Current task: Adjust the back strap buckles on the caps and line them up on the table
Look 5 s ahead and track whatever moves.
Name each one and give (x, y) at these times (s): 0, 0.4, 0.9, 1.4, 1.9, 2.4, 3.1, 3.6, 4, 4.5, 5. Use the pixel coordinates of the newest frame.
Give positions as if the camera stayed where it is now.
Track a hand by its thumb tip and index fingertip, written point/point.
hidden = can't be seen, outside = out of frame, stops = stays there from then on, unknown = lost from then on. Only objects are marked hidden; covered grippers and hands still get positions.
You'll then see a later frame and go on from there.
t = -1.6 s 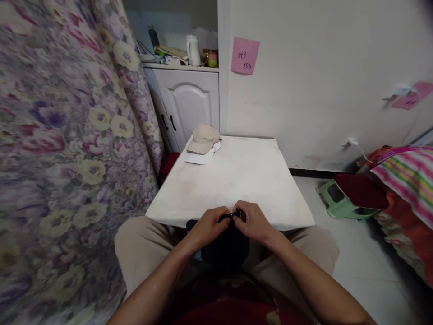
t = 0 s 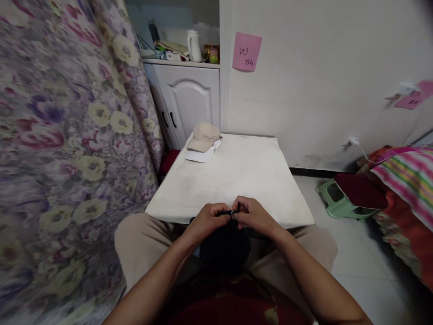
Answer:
dark navy baseball cap: (225, 246) (227, 248) (222, 239) (227, 244) (225, 236) (226, 241) (228, 242) (230, 242) (225, 238) (222, 221) (222, 218)
left hand: (233, 218)/(232, 221) (233, 219)/(230, 221) (231, 216)/(228, 221) (230, 211)/(228, 216) (228, 211)/(229, 217) (231, 213)/(229, 217) (228, 211)/(228, 212) (226, 212)/(227, 212) (223, 212)/(224, 214) (216, 218)/(218, 221) (217, 223)/(216, 227)
right hand: (234, 217)/(235, 215) (235, 219)/(236, 214) (238, 215)/(233, 214) (235, 209)/(232, 207) (233, 210)/(230, 209) (237, 210)/(233, 214) (235, 210)/(227, 210) (232, 212)/(232, 206) (236, 213)/(234, 209) (244, 218)/(237, 220) (247, 216)/(242, 222)

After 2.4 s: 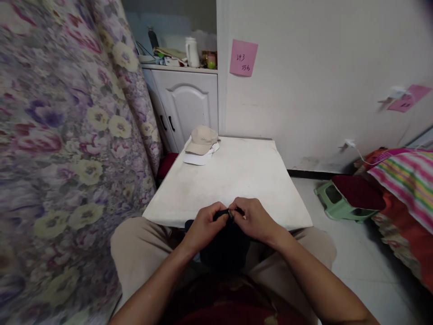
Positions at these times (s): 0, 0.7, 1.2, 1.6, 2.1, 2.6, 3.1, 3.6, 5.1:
dark navy baseball cap: (224, 245) (226, 246) (228, 245) (223, 241) (220, 225) (219, 221) (223, 222) (219, 226) (226, 252)
left hand: (229, 216)/(227, 221) (226, 214)/(226, 215) (224, 215)/(225, 215) (221, 215)/(222, 217) (214, 222)/(215, 224) (215, 227)/(213, 231) (208, 218)/(210, 220) (213, 213)/(206, 212) (229, 220)/(228, 220)
right hand: (235, 213)/(231, 217) (232, 213)/(225, 213) (230, 215)/(230, 209) (234, 216)/(232, 212) (242, 220)/(234, 222) (244, 218)/(239, 224) (252, 214)/(246, 219) (249, 215)/(245, 218) (229, 220)/(232, 214)

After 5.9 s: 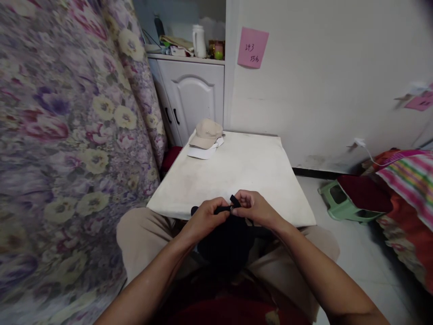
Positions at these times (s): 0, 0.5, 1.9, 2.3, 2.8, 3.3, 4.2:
dark navy baseball cap: (225, 241) (228, 244) (230, 247) (229, 231) (233, 227) (235, 222) (241, 212)
left hand: (231, 212)/(229, 215) (232, 212)/(229, 215) (233, 214)/(232, 217) (227, 209)/(228, 203) (227, 201)/(229, 204) (232, 192)/(234, 195) (240, 183)/(243, 180)
right hand: (234, 214)/(235, 207) (237, 210)/(235, 207) (235, 212)/(238, 210) (235, 208)/(239, 206) (233, 202)/(234, 199) (239, 191)/(240, 189) (247, 182)/(247, 181)

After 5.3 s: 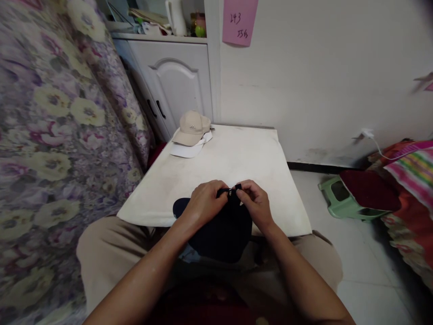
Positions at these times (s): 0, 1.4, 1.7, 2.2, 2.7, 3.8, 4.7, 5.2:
dark navy baseball cap: (219, 230) (220, 233) (221, 233) (220, 233) (220, 233) (209, 243) (202, 245) (202, 244)
left hand: (224, 193)/(230, 194) (228, 196)/(234, 198) (230, 199)/(234, 200) (226, 197)/(230, 199) (227, 196)/(229, 198) (214, 202)/(219, 204) (206, 204)/(211, 205) (206, 202)/(210, 205)
right hand: (239, 192)/(238, 192) (237, 196)/(235, 192) (237, 198)/(235, 195) (237, 199)/(239, 198) (239, 199)/(242, 199) (224, 201)/(224, 198) (215, 201)/(216, 200) (215, 203)/(214, 200)

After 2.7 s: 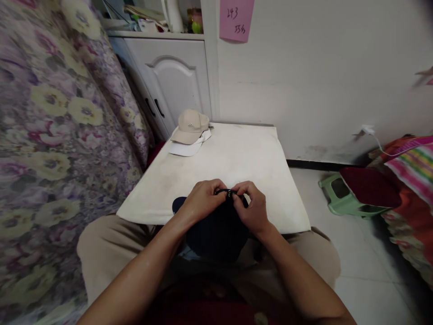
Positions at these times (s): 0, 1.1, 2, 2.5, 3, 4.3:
dark navy baseball cap: (217, 230) (206, 240) (200, 242) stops
left hand: (225, 194)/(227, 196) (211, 199)/(216, 201) (203, 202)/(208, 202) (203, 200)/(207, 203) (205, 202)/(210, 205) (204, 200)/(206, 204)
right hand: (236, 196)/(239, 196) (222, 199)/(221, 195) (212, 199)/(213, 198) (212, 200)/(211, 198) stops

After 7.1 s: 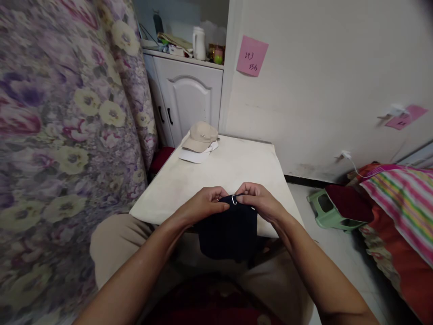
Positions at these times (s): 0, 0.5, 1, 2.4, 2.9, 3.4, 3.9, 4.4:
dark navy baseball cap: (227, 230) (228, 223) (228, 225) (229, 227) (239, 204) (229, 217) (232, 217) (234, 217)
left hand: (233, 205)/(229, 204) (227, 195)/(228, 196) (227, 197)/(227, 198) (231, 202)/(228, 204) (237, 181)/(236, 182) (229, 195)/(228, 198) (232, 195)/(231, 200) (234, 196)/(232, 200)
right hand: (238, 199)/(239, 197) (235, 191)/(238, 188) (233, 192)/(236, 188) (237, 198)/(237, 188) (248, 177)/(248, 171) (237, 192)/(235, 189) (240, 195)/(241, 190) (242, 195)/(241, 191)

